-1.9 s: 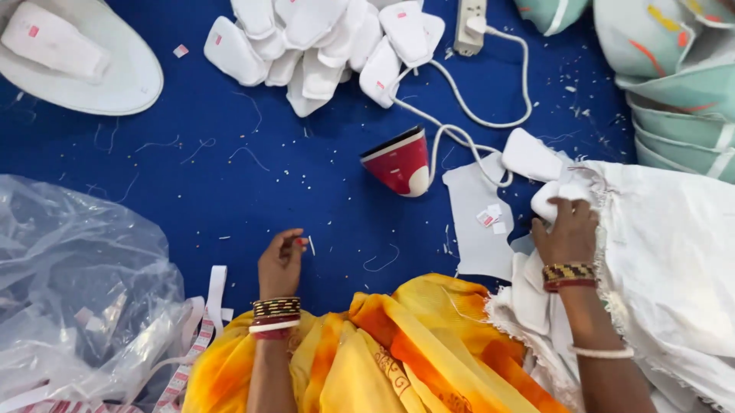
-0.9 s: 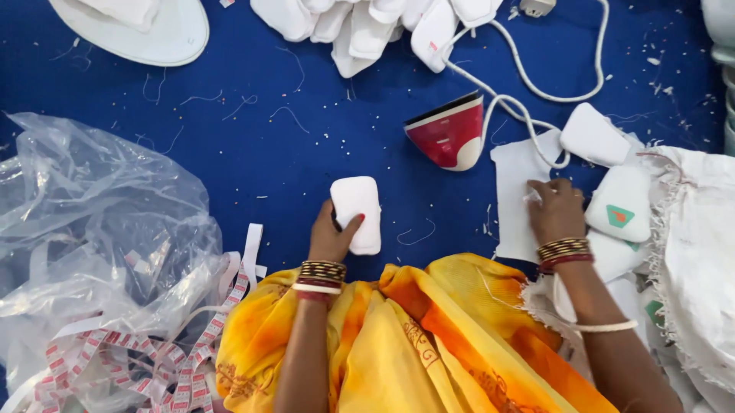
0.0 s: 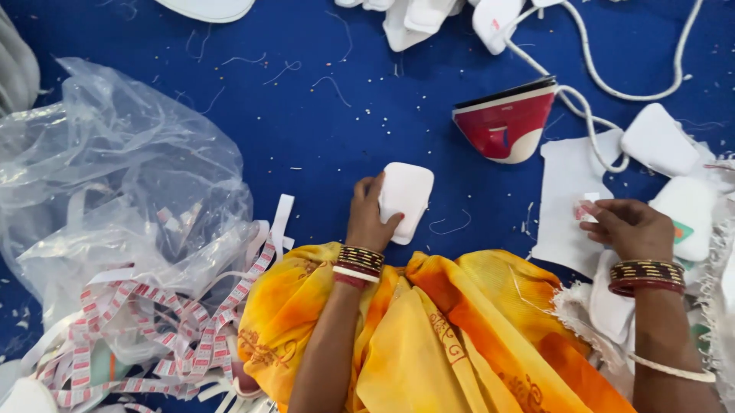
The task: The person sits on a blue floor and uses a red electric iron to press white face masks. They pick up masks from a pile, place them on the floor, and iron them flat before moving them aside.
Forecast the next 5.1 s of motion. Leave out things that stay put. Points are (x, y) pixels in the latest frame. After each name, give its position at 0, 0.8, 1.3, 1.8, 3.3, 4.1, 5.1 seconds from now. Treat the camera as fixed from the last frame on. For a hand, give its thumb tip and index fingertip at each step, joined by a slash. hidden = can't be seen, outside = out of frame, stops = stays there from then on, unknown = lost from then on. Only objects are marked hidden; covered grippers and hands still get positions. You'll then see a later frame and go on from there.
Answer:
red electric iron: (506, 123) (506, 123) (506, 123) (497, 110) (419, 170) (491, 105) (493, 120)
white padded fabric piece: (403, 202) (405, 199) (399, 197) (401, 197) (403, 209) (370, 67) outside
white padded fabric piece: (659, 140) (659, 140) (659, 140) (659, 140) (659, 140) (659, 140) (707, 143)
small red and white label: (586, 211) (456, 207) (410, 182) (405, 182) hidden (372, 38) outside
left hand: (402, 216)/(383, 171) (402, 218)/(397, 195) (397, 220)/(401, 186) (397, 224)/(397, 187) (401, 218)/(373, 195) (367, 97)/(348, 76) (402, 205)/(404, 192)
right hand: (597, 209)/(600, 206) (464, 205)/(469, 202) (411, 181)/(417, 175) (481, 144)/(503, 128) (386, 179)/(414, 167) (480, 139)/(500, 118) (696, 167)/(718, 160)

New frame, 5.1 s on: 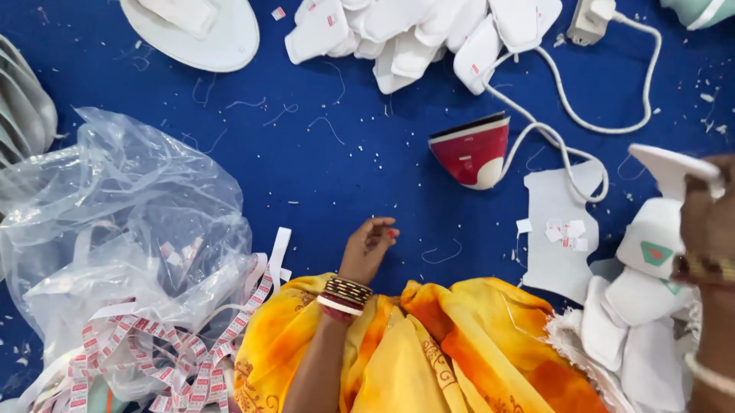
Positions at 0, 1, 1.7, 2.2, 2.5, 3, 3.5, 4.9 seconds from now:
red electric iron: (472, 153) (472, 153) (472, 153) (472, 153) (434, 159) (415, 195) (407, 207) (487, 138)
white padded fabric piece: (675, 170) (387, 218) (386, 218) (389, 218) (389, 218) (389, 222) (387, 231) (359, 50)
small red and white label: hidden (468, 224) (388, 207) (384, 208) (384, 210) hidden hidden outside
left hand: (389, 234)/(391, 221) (391, 245)/(374, 215) (392, 248)/(382, 211) (391, 248)/(381, 213) (390, 249)/(380, 214) (388, 250)/(378, 215) (391, 247)/(361, 223) (375, 172)/(362, 150)
right hand: (663, 193)/(682, 186) (477, 222)/(477, 217) (390, 205)/(393, 200) (455, 193)/(488, 173) (420, 161)/(437, 150) (377, 202)/(410, 187) (369, 211)/(399, 199) (553, 207)/(583, 174)

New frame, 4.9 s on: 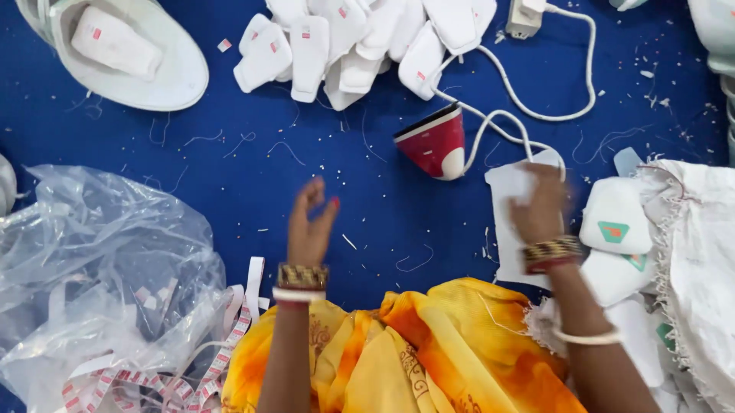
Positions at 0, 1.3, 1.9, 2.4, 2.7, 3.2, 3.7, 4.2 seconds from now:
red electric iron: (434, 143) (434, 143) (434, 143) (434, 143) (434, 143) (395, 206) (391, 203) (378, 216)
white padded fabric piece with green logo: (617, 216) (375, 240) (372, 235) (372, 234) (376, 234) (377, 236) (375, 239) (372, 250)
small red and white label: hidden (517, 227) (376, 233) (367, 228) (365, 228) (365, 233) (369, 232) hidden
left hand: (333, 199)/(317, 179) (364, 257)/(346, 234) (370, 266)/(366, 249) (373, 272)/(364, 234) (372, 273)/(362, 236) (373, 276)/(364, 236) (365, 268)/(364, 250) (367, 265)/(344, 254)
right hand: (510, 201)/(530, 166) (521, 226)/(522, 220) (384, 230)/(382, 229) (380, 229)/(385, 224) (424, 193)/(460, 169) (370, 206)/(402, 192) (353, 219)/(385, 207) (343, 232)/(373, 217)

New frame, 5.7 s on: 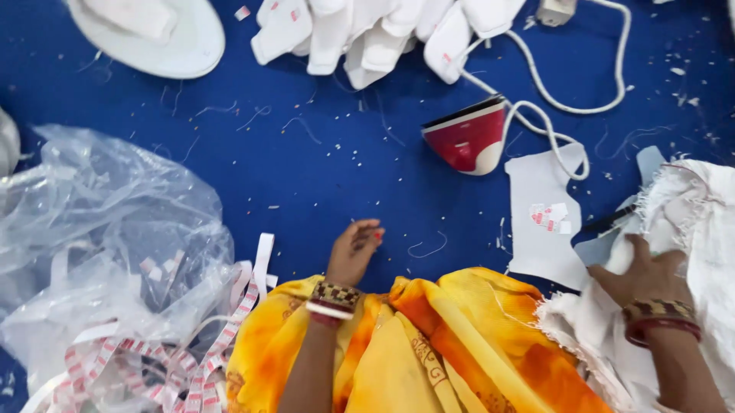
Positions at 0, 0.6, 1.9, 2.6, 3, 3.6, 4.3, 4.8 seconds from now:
red electric iron: (467, 137) (467, 137) (467, 137) (467, 137) (450, 124) (399, 186) (381, 179) (386, 189)
white padded fabric piece with green logo: (629, 258) (408, 244) (358, 208) (356, 210) (357, 213) (354, 215) (357, 218) (359, 223)
small red and white label: hidden hidden (382, 206) (368, 196) (368, 200) (367, 203) hidden hidden
left hand: (374, 237)/(374, 223) (408, 250)/(405, 234) (372, 237)/(361, 212) (369, 239)/(364, 201) (368, 241)/(363, 205) (368, 243)/(364, 204) (372, 238)/(345, 210) (370, 237)/(339, 208)
right hand: (591, 268)/(635, 234) (453, 247)/(473, 212) (390, 205)/(386, 198) (406, 203)/(417, 193) (440, 156)/(455, 134) (359, 190)/(393, 179) (344, 184)/(370, 170) (359, 187)/(385, 172)

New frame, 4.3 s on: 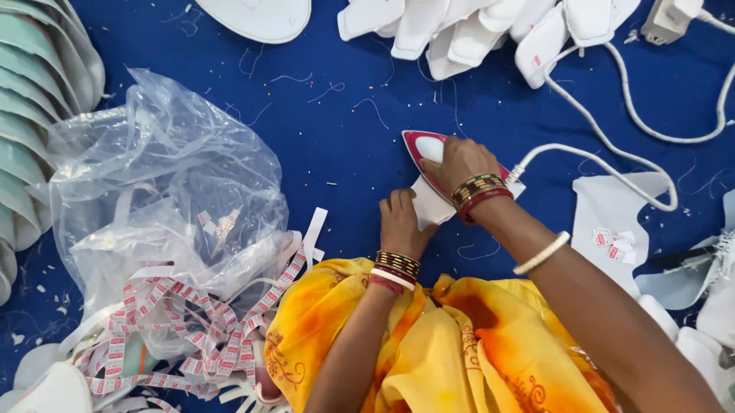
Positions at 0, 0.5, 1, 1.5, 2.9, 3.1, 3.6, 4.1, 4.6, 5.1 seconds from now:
red electric iron: (457, 170) (461, 180) (543, 128) (549, 140) (549, 140) (549, 140) (549, 140) (549, 140) (549, 140) (542, 137)
white padded fabric piece with green logo: (432, 203) (431, 208) outside hidden hidden hidden hidden hidden hidden hidden
white padded fabric piece: (659, 318) (659, 318) (659, 318) (656, 346) (446, 201) (447, 200) (445, 198) stops
small red and white label: hidden hidden hidden hidden hidden (617, 243) (614, 246) (528, 223) (450, 187) (445, 186)
left hand: (434, 227)/(414, 193) (432, 225)/(407, 190) (417, 33)/(394, 9) (424, 215)/(426, 203) (444, 220)/(419, 181) (445, 224)/(435, 192) (444, 224)/(440, 200) (443, 223)/(440, 199) (444, 225)/(446, 189) (441, 225)/(442, 188)
right hand: (423, 166)/(449, 158) (438, 173)/(466, 163) (539, 162)/(556, 141) (654, 353)/(675, 318) (611, 239)/(630, 238) (619, 240)/(632, 242) (615, 241)/(623, 237) (528, 217)/(533, 219) (452, 181)/(456, 178) (527, 164)/(565, 148)

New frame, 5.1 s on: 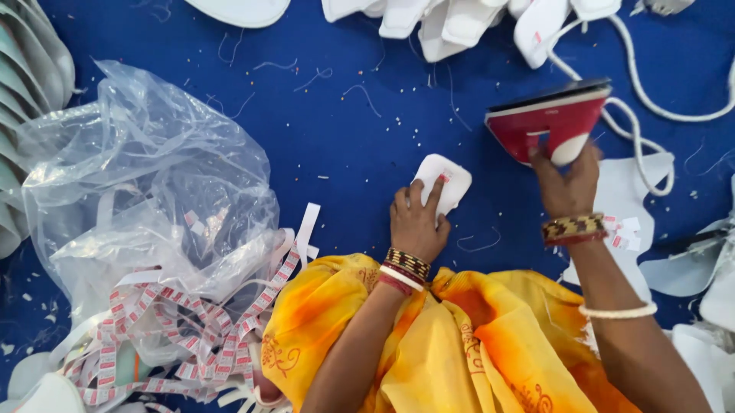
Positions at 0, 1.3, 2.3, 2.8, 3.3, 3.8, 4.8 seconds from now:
red electric iron: (547, 124) (464, 157) (544, 104) (558, 106) stops
white padded fabric piece: (440, 186) (439, 196) outside outside stops
small red and white label: (444, 177) hidden outside outside outside outside hidden
left hand: (442, 218)/(442, 180) (445, 218)/(422, 186) (425, 20)/outside (438, 223)/(438, 206) (457, 215)/(454, 200) (344, 58)/(341, 48) (432, 228)/(462, 206)
right hand: (531, 153)/(572, 135) (430, 160)/(458, 151) (530, 140)/(548, 114) (653, 325)/(675, 302) unknown

